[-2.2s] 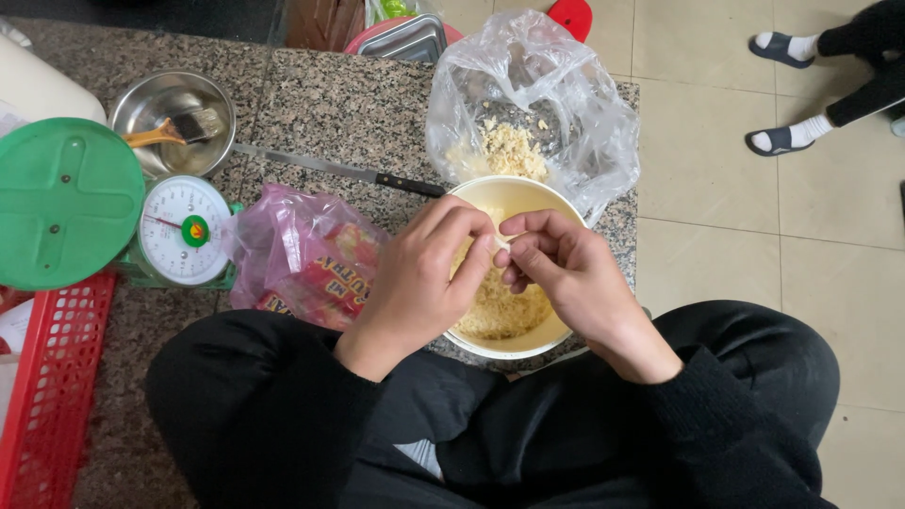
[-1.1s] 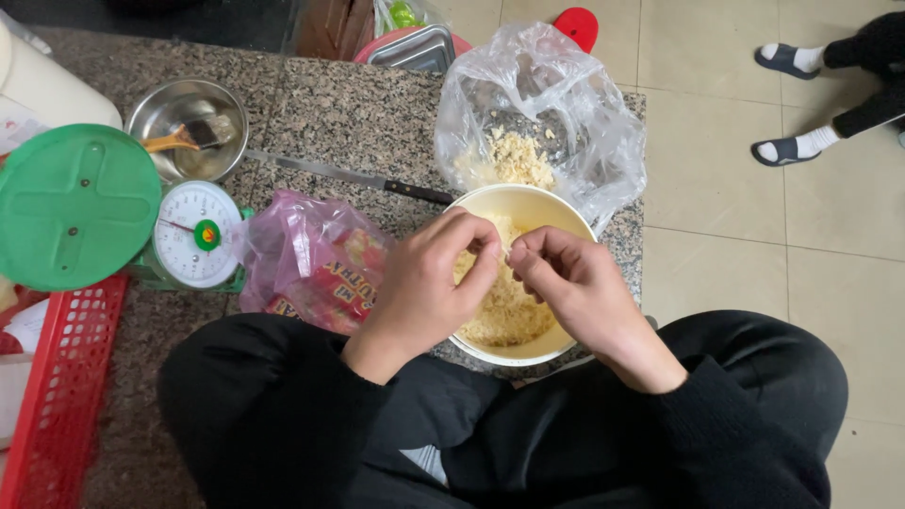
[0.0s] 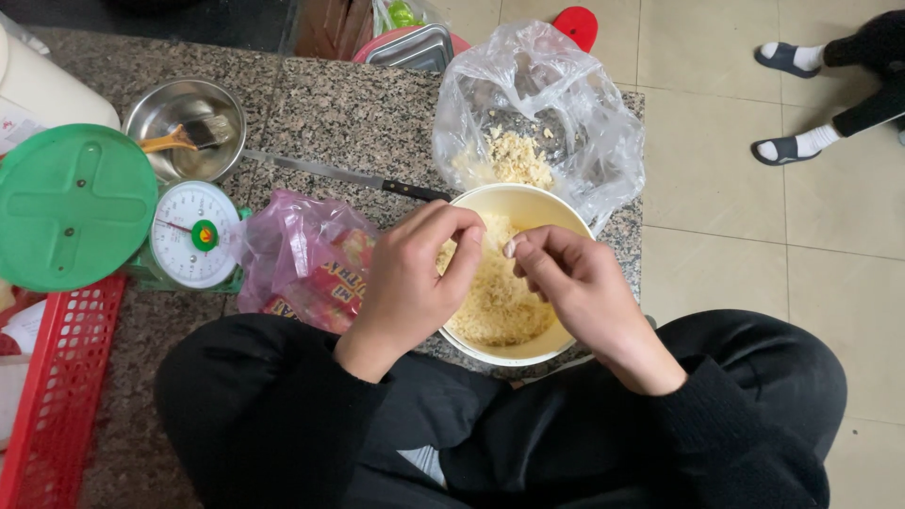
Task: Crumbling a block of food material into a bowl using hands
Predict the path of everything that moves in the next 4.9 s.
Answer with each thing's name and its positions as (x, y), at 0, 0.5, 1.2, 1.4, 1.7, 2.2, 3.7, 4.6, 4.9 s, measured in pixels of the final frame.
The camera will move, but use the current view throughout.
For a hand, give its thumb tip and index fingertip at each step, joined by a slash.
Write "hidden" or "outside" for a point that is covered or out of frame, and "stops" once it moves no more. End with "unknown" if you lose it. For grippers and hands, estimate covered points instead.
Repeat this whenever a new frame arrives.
small pale yellow food piece: (509, 249) (548, 271) (502, 249) (507, 249) (523, 242) (517, 250) (507, 248) stops
left hand: (476, 231)/(481, 237) (488, 246)/(506, 237) (495, 243)/(498, 247) (499, 242)/(502, 246) (482, 225)/(482, 231) (495, 244)/(497, 247) (495, 245)/(494, 242) (494, 242)/(503, 231) (500, 254)/(500, 260)
right hand: (521, 248)/(511, 268) (547, 228)/(522, 222) (526, 248)/(505, 248) (517, 251)/(512, 265) (533, 238)/(525, 251) (526, 245)/(520, 262) (523, 254)/(506, 241) (513, 256)/(507, 263) (511, 261)/(514, 270)

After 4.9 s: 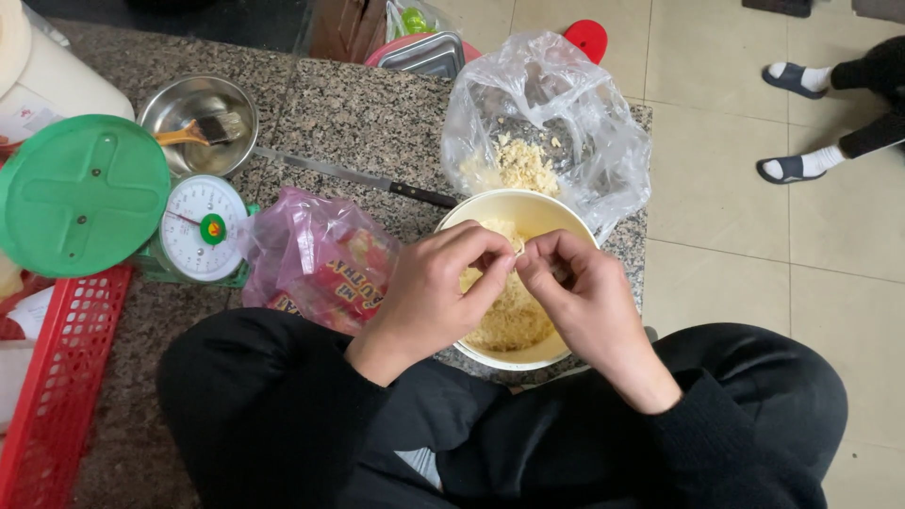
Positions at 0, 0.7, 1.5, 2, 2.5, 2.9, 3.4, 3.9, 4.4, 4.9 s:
small pale yellow food piece: (518, 250) (532, 239) (512, 255) (524, 241) (509, 258) (512, 257) (513, 251) (556, 263) (525, 268) (519, 254)
left hand: (510, 258)/(511, 264) (495, 256)/(492, 260) (504, 264)/(502, 273) (494, 246)/(494, 263) (504, 254)/(500, 260) (499, 249)/(499, 254) (494, 235)/(497, 249) (494, 242)/(502, 248) (512, 267)/(509, 266) (498, 256)/(501, 253)
right hand: (520, 265)/(523, 275) (540, 247)/(534, 256) (516, 265)/(518, 273) (534, 250)/(530, 260) (514, 272)/(517, 278) (523, 275)/(518, 280) (527, 260)/(521, 267) (567, 226)/(529, 231) (543, 245)/(517, 232) (530, 259)/(519, 245)

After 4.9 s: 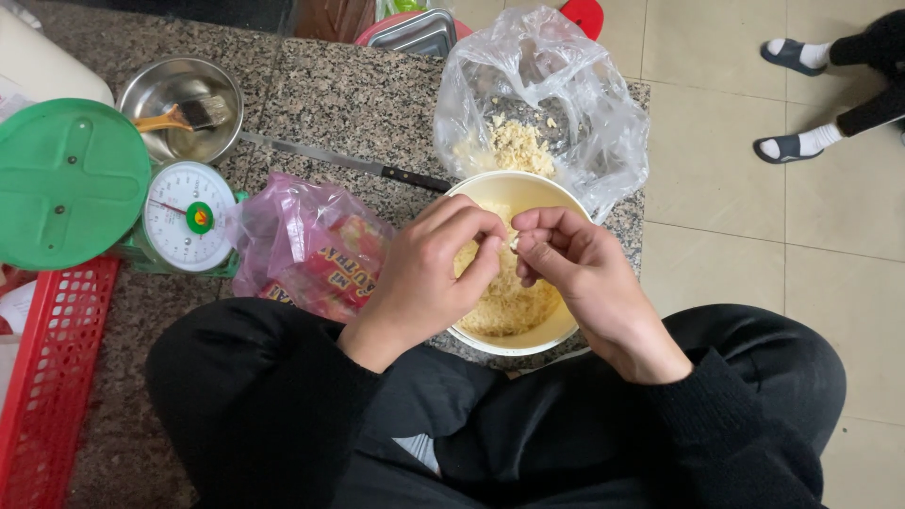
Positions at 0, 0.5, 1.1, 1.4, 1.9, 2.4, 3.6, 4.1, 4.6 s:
left hand: (491, 242)/(495, 240) (488, 231)/(490, 227) (481, 218)/(481, 215) (485, 223)/(487, 219) (494, 224)/(495, 225) (493, 230)/(497, 238) (495, 243)/(493, 249) (495, 240)/(487, 246) (501, 239)/(497, 240)
right hand: (524, 245)/(513, 231) (528, 243)/(511, 239) (518, 241)/(507, 256) (536, 234)/(517, 225) (515, 251)/(514, 262) (527, 233)/(521, 249) (505, 247)/(511, 256) (518, 250)/(521, 258) (516, 245)/(518, 252)

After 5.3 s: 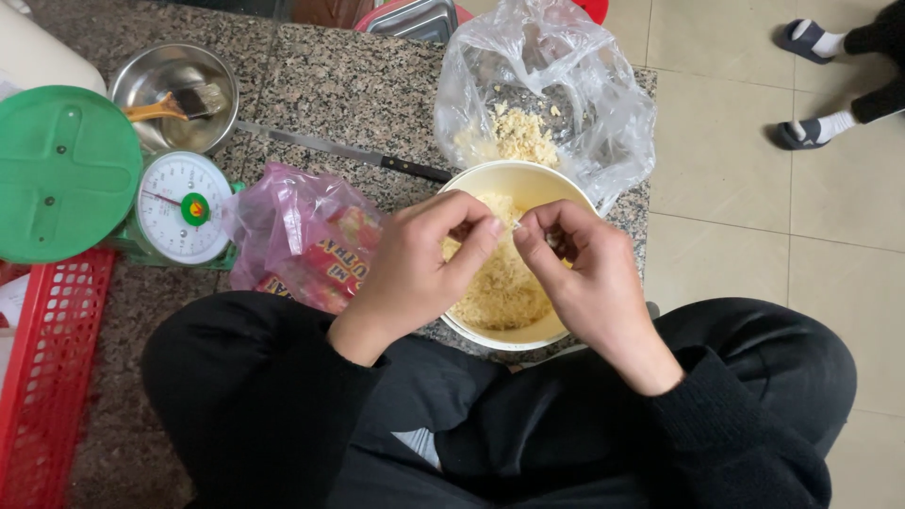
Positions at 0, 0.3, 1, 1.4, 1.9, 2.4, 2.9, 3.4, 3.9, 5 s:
small pale yellow food piece: (515, 226) (507, 234) (508, 227) (536, 246) (511, 245) (509, 221) (504, 237) (528, 216) (510, 230) (512, 234)
left hand: (494, 224)/(491, 239) (500, 235)/(496, 244) (496, 227)/(494, 228) (496, 234)/(501, 218) (505, 236)/(504, 234) (488, 215)/(488, 212) (492, 222)/(493, 218) (473, 204)/(476, 203) (495, 231)/(497, 230) (482, 219)/(481, 216)
right hand: (521, 234)/(522, 242) (510, 244)/(515, 251) (523, 238)/(517, 242) (571, 195)/(515, 213) (523, 241)/(507, 224) (535, 234)/(516, 229) (517, 243)/(504, 244) (543, 225)/(532, 230) (523, 237)/(514, 248) (524, 234)/(511, 247)

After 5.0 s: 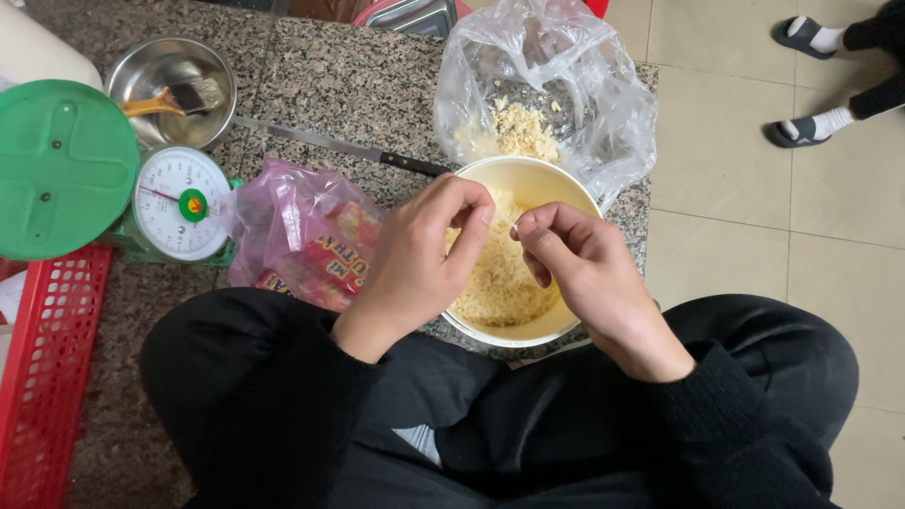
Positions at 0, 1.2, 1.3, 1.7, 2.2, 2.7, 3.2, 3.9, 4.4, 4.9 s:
small pale yellow food piece: (515, 229) (511, 228) (514, 226) (518, 221) (540, 239) (518, 257) (517, 247) (514, 223) stops
left hand: (484, 214)/(484, 211) (499, 227)/(497, 231) (494, 224)/(493, 231) (495, 223)/(493, 231) (491, 225)/(495, 210) (504, 228)/(500, 233) (511, 242)/(509, 243) (498, 220)/(495, 220) (500, 230)/(501, 229) (503, 237)/(502, 234)
right hand: (527, 229)/(514, 243) (519, 236)/(517, 243) (521, 238)/(517, 240) (529, 217)/(523, 228) (583, 182)/(521, 197) (550, 220)/(512, 195) (563, 200)/(516, 180) (523, 230)/(516, 214) (527, 224)/(522, 205) (520, 234)/(519, 216)

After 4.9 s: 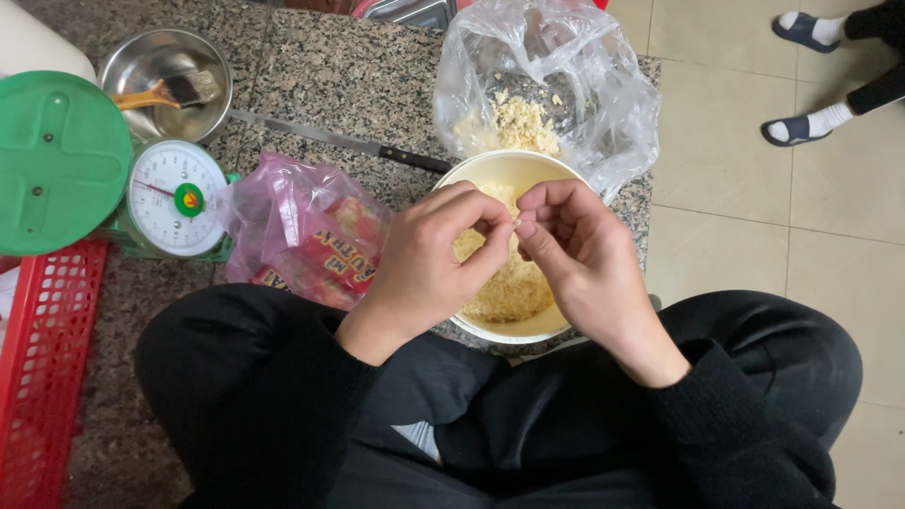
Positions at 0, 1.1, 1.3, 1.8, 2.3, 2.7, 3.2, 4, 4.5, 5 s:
small pale yellow food piece: (515, 222) (525, 220) (524, 216) (514, 224) (509, 214) (521, 217) (533, 212) hidden hidden hidden
left hand: (502, 233)/(501, 230) (485, 205)/(486, 201) (493, 215)/(491, 217) (497, 224)/(496, 223) (501, 225)/(500, 210) (480, 207)/(481, 203) (482, 205)/(485, 195) (496, 216)/(500, 210) (487, 212)/(483, 220) (509, 212)/(491, 215)
right hand: (520, 230)/(518, 212) (529, 229)/(541, 211) (530, 227)/(532, 199) (523, 239)/(522, 202) (513, 232)/(521, 198) (529, 227)/(532, 196) (530, 226)/(534, 203) (599, 174)/(530, 174) (533, 248)/(539, 245) (550, 191)/(543, 160)

